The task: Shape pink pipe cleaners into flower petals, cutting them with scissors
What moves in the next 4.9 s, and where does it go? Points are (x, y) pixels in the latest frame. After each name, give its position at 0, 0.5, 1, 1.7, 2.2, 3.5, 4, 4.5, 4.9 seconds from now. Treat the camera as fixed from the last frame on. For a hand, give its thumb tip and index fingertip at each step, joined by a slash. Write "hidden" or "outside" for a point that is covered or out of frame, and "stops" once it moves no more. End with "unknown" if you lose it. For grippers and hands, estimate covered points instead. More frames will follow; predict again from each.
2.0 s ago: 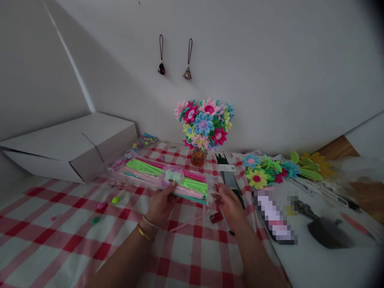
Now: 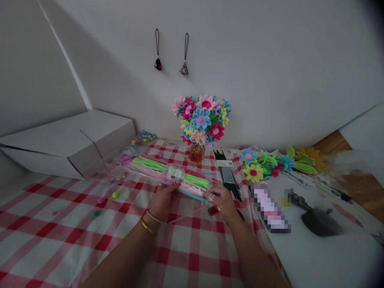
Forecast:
clear plastic packaging bag: (167, 173) (167, 174) (165, 173) (150, 171) (126, 170) (167, 173) (176, 165) (174, 177) (163, 174)
bundle of multicolored pipe cleaners: (169, 174) (168, 175) (167, 174) (151, 171) (130, 168) (170, 174) (180, 166) (177, 178) (165, 174)
bunch of long pink pipe cleaners: hidden hidden hidden (194, 179) (205, 185) (197, 198) stops
left hand: (180, 181)/(176, 178) (183, 182)/(179, 176) (180, 181)/(177, 179) (164, 173)/(159, 170) (140, 167)/(135, 165) (172, 176)/(176, 176) (158, 171)/(160, 170) (171, 174)/(175, 172) (171, 176)/(166, 171)
right hand: (206, 193)/(205, 196) (206, 193)/(203, 194) (207, 193)/(205, 189) (222, 184)/(222, 184) (240, 198)/(240, 199) (211, 187)/(208, 183) (216, 183)/(217, 179) (200, 203)/(196, 203) (202, 199)/(200, 183)

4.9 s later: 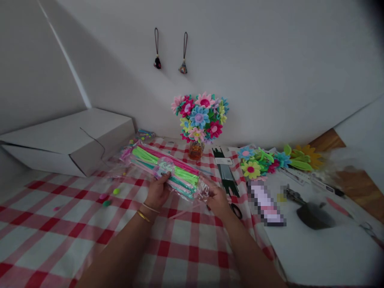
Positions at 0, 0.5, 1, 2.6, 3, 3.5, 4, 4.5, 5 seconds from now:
clear plastic packaging bag: (163, 170) (161, 170) (162, 172) (147, 171) (150, 173) (149, 174) (116, 168) (138, 170) (167, 174)
bundle of multicolored pipe cleaners: (165, 170) (163, 171) (164, 173) (187, 180) (187, 181) (185, 179) (202, 164) (185, 163) (191, 167)
left hand: (171, 172)/(166, 168) (169, 171)/(169, 170) (172, 174)/(172, 172) (157, 168)/(157, 166) (162, 170)/(161, 169) (160, 170)/(161, 168) (130, 163)/(128, 164) (144, 167)/(145, 166) (176, 176)/(172, 172)
right hand: (201, 194)/(199, 178) (195, 201)/(199, 176) (193, 207)/(193, 180) (215, 192)/(209, 178) (200, 209)/(207, 175) (204, 192)/(205, 171) (228, 177)/(225, 170) (205, 175)/(206, 165) (194, 179)/(192, 177)

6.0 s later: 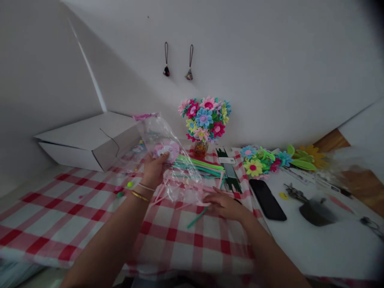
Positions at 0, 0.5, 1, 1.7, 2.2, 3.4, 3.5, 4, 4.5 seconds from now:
clear plastic packaging bag: (167, 154) (139, 150) (133, 154) stops
bunch of long pink pipe cleaners: (201, 193) (205, 204) (204, 202) (198, 195) (189, 187) (193, 189) (193, 189) (190, 191) (190, 189)
short pink pipe cleaner piece: (166, 195) (166, 195) (166, 195) (158, 200) (156, 207) (167, 207) (167, 205) (163, 208) (163, 208)
left hand: (170, 153)/(165, 150) (136, 138)/(136, 137) (159, 158)/(159, 156) (165, 195)/(164, 196) (160, 200)/(160, 202) (168, 202)/(168, 203) (168, 201)/(169, 202) (171, 205)/(168, 207) (169, 204)/(166, 205)
right hand: (210, 207)/(203, 204) (207, 206)/(199, 202) (206, 200)/(202, 200) (216, 186)/(213, 186) (203, 182)/(203, 184) (203, 183)/(203, 184) (205, 176)/(205, 179) (205, 191)/(202, 191) (209, 194)/(207, 191)

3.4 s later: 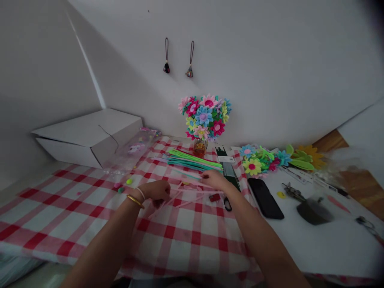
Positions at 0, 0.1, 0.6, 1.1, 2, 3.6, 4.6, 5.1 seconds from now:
bunch of long pink pipe cleaners: (192, 186) (192, 186) (189, 189) (189, 186) (187, 166) stops
short pink pipe cleaner piece: (165, 204) (166, 202) (161, 205) (162, 205) (169, 193) (193, 188) (193, 191) (198, 191)
short pink pipe cleaner piece: hidden hidden hidden hidden (171, 185) (189, 188) (189, 196) (200, 194)
left hand: (167, 199)/(166, 200) (167, 199)/(168, 199) (169, 203)/(166, 204) (167, 202)/(164, 203) (172, 190)/(170, 192) (189, 192)/(190, 194) (198, 186)/(198, 187) (200, 184)/(201, 186)
right hand: (202, 181)/(201, 182) (204, 174)/(203, 177) (203, 188)/(200, 189) (208, 192)/(206, 189) (204, 171)/(202, 164) (199, 181)/(199, 183) (202, 186)/(198, 187) (201, 182)/(201, 184)

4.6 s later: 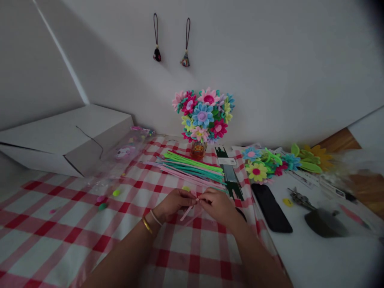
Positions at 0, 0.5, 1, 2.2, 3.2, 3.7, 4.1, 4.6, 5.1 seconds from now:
short pink pipe cleaner piece: (191, 207) (197, 209) (197, 213) (194, 211) (195, 206) (194, 206) (195, 204) (196, 202) (194, 205)
short pink pipe cleaner piece: (186, 212) (199, 211) (188, 213) (192, 215) hidden hidden hidden hidden hidden
right hand: (201, 200)/(197, 202) (200, 196)/(200, 197) (202, 207)/(203, 206) (199, 201)/(202, 199) (201, 199)/(204, 197) (201, 200)/(199, 198) (201, 199)/(200, 198) (202, 200)/(199, 193) (200, 201)/(197, 199)

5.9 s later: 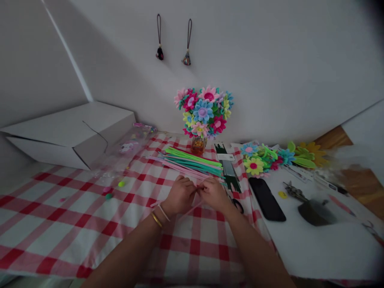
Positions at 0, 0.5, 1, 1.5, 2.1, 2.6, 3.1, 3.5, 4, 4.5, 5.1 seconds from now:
short pink pipe cleaner piece: (197, 187) (197, 187) (197, 183) (197, 180) (195, 183) (201, 194) (195, 184) (196, 191) (195, 189) (194, 188) (195, 186)
left hand: (196, 191)/(197, 194) (196, 185)/(195, 188) (197, 185)/(201, 184) (197, 183)/(198, 181) (198, 184)/(199, 182) (204, 193)/(204, 197) (195, 179)/(194, 181) (198, 191)/(196, 193) (197, 188)/(194, 191) (197, 188)/(192, 193) (195, 186)/(196, 190)
right hand: (199, 188)/(199, 191) (199, 184)/(199, 186) (199, 183)/(200, 186) (200, 182)/(199, 183) (199, 184)/(202, 184) (203, 182)/(202, 184) (198, 184)/(197, 187) (199, 190)/(199, 193) (197, 192)/(193, 187) (198, 192)/(195, 191) (198, 185)/(197, 190)

